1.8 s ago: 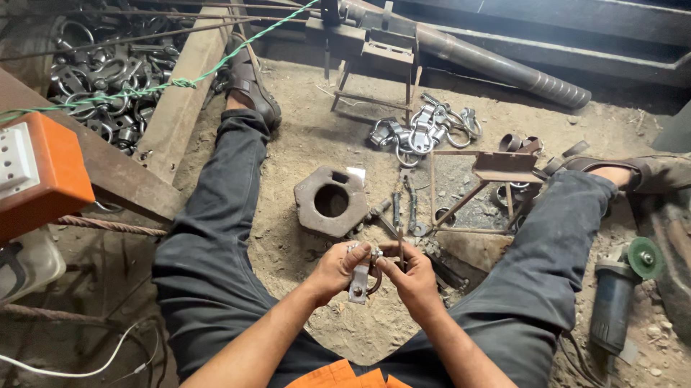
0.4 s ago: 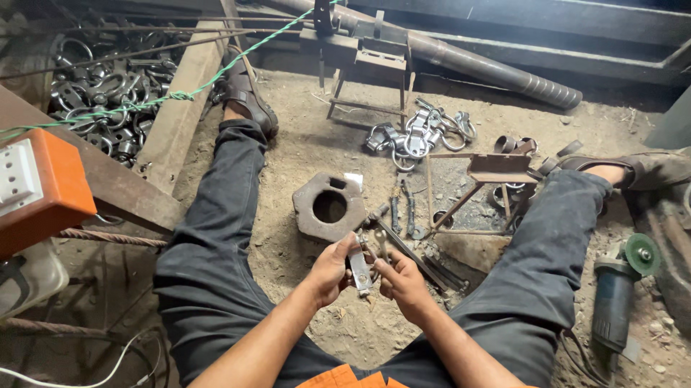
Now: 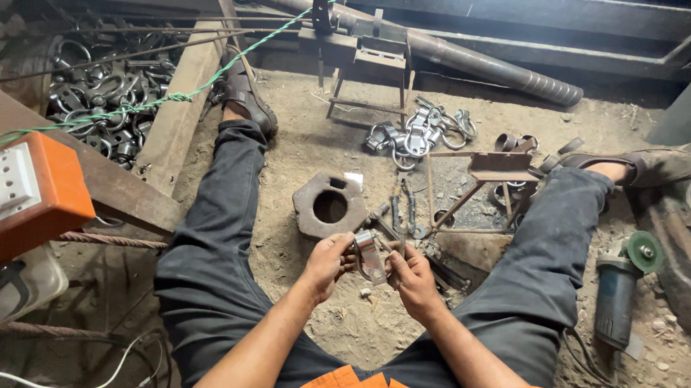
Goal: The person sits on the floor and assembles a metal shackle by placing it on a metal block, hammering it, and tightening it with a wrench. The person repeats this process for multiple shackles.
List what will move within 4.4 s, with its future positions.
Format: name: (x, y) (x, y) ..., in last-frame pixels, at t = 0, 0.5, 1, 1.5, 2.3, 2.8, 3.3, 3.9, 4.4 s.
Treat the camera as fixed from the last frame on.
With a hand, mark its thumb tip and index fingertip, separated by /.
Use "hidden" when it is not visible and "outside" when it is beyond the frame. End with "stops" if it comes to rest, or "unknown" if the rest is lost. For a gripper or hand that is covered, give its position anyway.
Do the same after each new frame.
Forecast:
U-shaped steel shackle bow: (373, 265) (371, 269) (369, 271) (371, 265) (370, 265) (371, 267) (371, 267) (378, 266) (354, 257)
folded steel shackle strap: (370, 257) (377, 260) (374, 262) (376, 257) (378, 256) (377, 257) (375, 260) (379, 261) (401, 245)
silver open-ended wrench: (403, 248) (401, 256) (402, 258) (404, 257) (407, 251) (410, 251) (402, 259) (414, 252) (422, 241)
left hand: (350, 233)/(358, 240) (364, 242)/(366, 243) (358, 247)/(359, 245) (356, 239)/(356, 249) (357, 243)/(358, 250) (358, 245)/(355, 248) (358, 247)/(357, 242) (344, 231)/(349, 250) (340, 252)/(345, 266)
right hand: (394, 254)/(387, 248) (379, 270)/(379, 255) (379, 268)/(380, 261) (381, 264)/(380, 250) (384, 262)/(385, 256) (386, 263)/(388, 255) (378, 268)/(380, 255) (384, 267)/(390, 254) (406, 251)/(412, 243)

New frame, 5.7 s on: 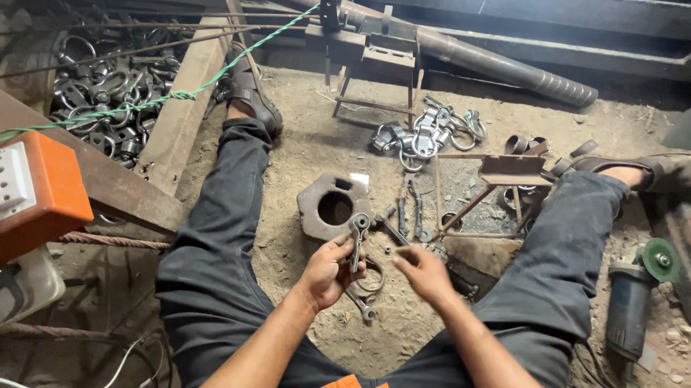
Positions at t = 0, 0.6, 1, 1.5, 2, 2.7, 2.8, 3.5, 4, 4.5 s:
folded steel shackle strap: (357, 237) (334, 227) stops
metal-handled hammer: (395, 233) (390, 229) (386, 226) (353, 239) (359, 228) (374, 229) (377, 229) (375, 219) (364, 229) (363, 242)
left hand: (349, 241)/(360, 237) (330, 236)/(326, 231) (329, 237)/(325, 231) (329, 236)/(325, 237) (330, 236)/(326, 230) (331, 235)/(323, 233) (337, 230)/(334, 231) (328, 237)/(325, 232) stops
right hand: (394, 260)/(398, 253) (408, 251)/(410, 245) (409, 236)/(412, 234) (378, 249)/(379, 235) (389, 247)/(388, 229) (393, 247)/(393, 222) (394, 246)/(395, 221) (394, 238)/(395, 215) (385, 247)/(377, 224) (384, 261)/(377, 240)

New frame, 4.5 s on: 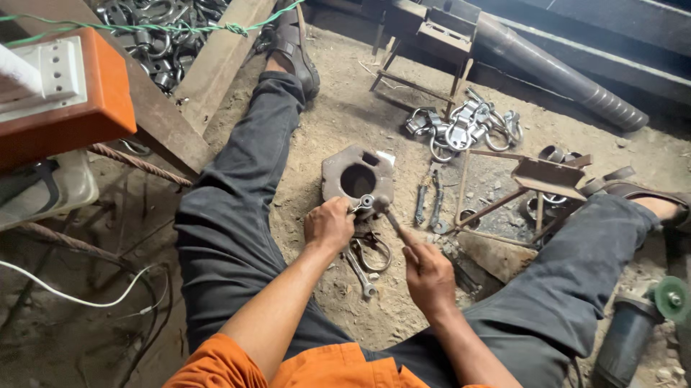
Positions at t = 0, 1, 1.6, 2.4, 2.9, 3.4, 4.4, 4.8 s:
U-shaped steel shackle bow: (374, 253) (374, 253) (374, 253) (374, 253) (374, 253) (374, 253) (376, 256) (393, 234)
folded steel shackle strap: (361, 204) (364, 204) (363, 203) (380, 205) (386, 211) (389, 214) (369, 284) (358, 295)
metal-handled hammer: (395, 224) (401, 211) (402, 217) (432, 224) (421, 229) (422, 222) stops
left hand: (351, 216)/(349, 213) (356, 214)/(352, 207) (355, 215)/(357, 204) (370, 207)/(378, 212) (376, 212)/(383, 218) (376, 217)/(384, 221) (353, 276)/(354, 273) (383, 251)/(376, 255)
right hand: (406, 250)/(403, 228) (408, 239)/(406, 216) (408, 240)/(408, 214) (420, 242)/(438, 226) (409, 250)/(422, 236) (401, 241)/(408, 222) (387, 252)/(393, 249) (403, 242)/(402, 243)

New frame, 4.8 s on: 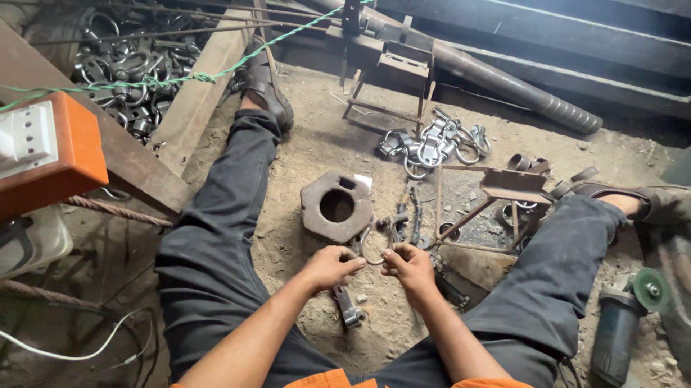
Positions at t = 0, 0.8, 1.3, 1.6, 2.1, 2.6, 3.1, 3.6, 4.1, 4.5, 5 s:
U-shaped steel shackle bow: (375, 246) (361, 225) (355, 221) (369, 236) (384, 250) (356, 208) (348, 199) (347, 195) (339, 201) (349, 216) (351, 217)
metal-handled hammer: (394, 233) (401, 248) (402, 246) (403, 227) (415, 232) (409, 224) (398, 217) (477, 187) (434, 206) (414, 200) (416, 217)
left hand: (366, 263)/(360, 267) (350, 232)/(355, 238) (347, 230)/(353, 235) (357, 241)/(362, 247) (380, 277)/(376, 258) (339, 220)/(340, 226) (336, 202)/(335, 203) (332, 203)/(334, 205) (329, 196)/(331, 195) (343, 227)/(343, 226) (336, 221)/(340, 216)
right hand: (386, 252)/(385, 253) (404, 276)/(411, 269) (406, 270)/(418, 266) (401, 250)/(400, 251) (388, 246)/(397, 245) (385, 250)/(392, 244) (397, 242)/(392, 253) (456, 218)/(436, 218) (432, 229)/(420, 244) (428, 225)/(413, 245) (408, 253)/(406, 259)

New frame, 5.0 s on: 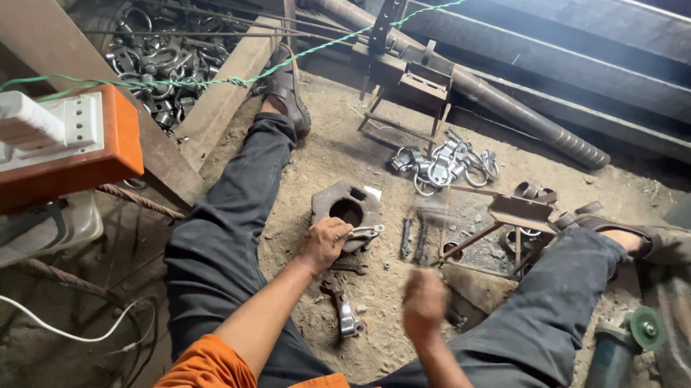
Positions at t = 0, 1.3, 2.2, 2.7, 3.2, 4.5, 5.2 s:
U-shaped steel shackle bow: (363, 232) (363, 232) (362, 235) (362, 240) (363, 238) (363, 263) (360, 287)
folded steel shackle strap: (344, 316) (344, 316) (344, 316) (344, 316) (344, 316) (412, 272) (384, 290)
metal-handled hammer: (429, 239) (536, 255) (403, 234) (432, 244) (414, 257) (411, 252) (411, 252)
left hand: (346, 233)/(351, 229) (351, 234)/(351, 238) (348, 234)/(349, 237) (347, 234)/(351, 235) (353, 235)/(358, 231) (367, 239)/(374, 248) (376, 269)/(378, 275)
right hand: (415, 273)/(413, 278) (463, 257)/(464, 264) (407, 269)/(406, 273) (420, 281)/(424, 277) (416, 283)/(424, 276) (429, 269)/(424, 253) (380, 313)/(386, 275)

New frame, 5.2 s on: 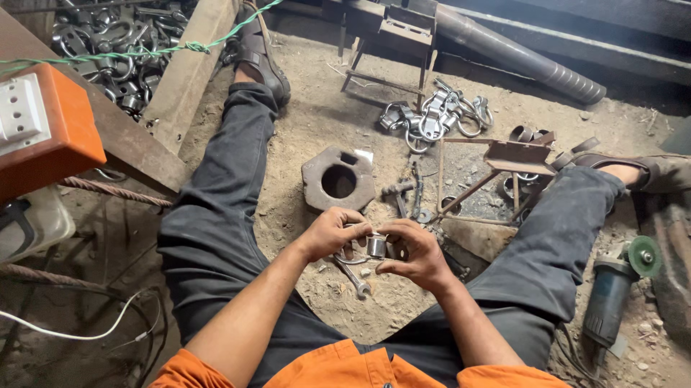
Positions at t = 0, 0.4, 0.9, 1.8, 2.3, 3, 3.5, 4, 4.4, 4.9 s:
U-shaped steel shackle bow: (354, 248) (356, 234) (349, 228) (342, 198) (342, 200) (347, 199) (332, 193) (350, 190) (352, 202) (349, 205)
folded steel shackle strap: (379, 247) (385, 243) (387, 239) (389, 302) stops
metal-handled hammer: (402, 206) (402, 206) (402, 206) (406, 213) (372, 207) (405, 202) (429, 199) (384, 209) stops
left hand: (369, 228)/(371, 233) (368, 222)/(369, 216) (345, 216)/(351, 218) (332, 206)/(330, 202) (331, 202)/(328, 207) (326, 205)/(329, 210) (325, 198)/(321, 202) (345, 191)/(341, 202) (347, 195)/(345, 205) (338, 206)/(337, 202)
right hand: (377, 271)/(379, 232) (380, 258)/(387, 225) (379, 255)/(384, 228) (412, 238)/(419, 228) (386, 234)/(380, 250) (418, 223)/(414, 230) (425, 230)/(422, 248) (392, 237)/(389, 256) (387, 240)/(386, 257) (387, 241)/(388, 259)

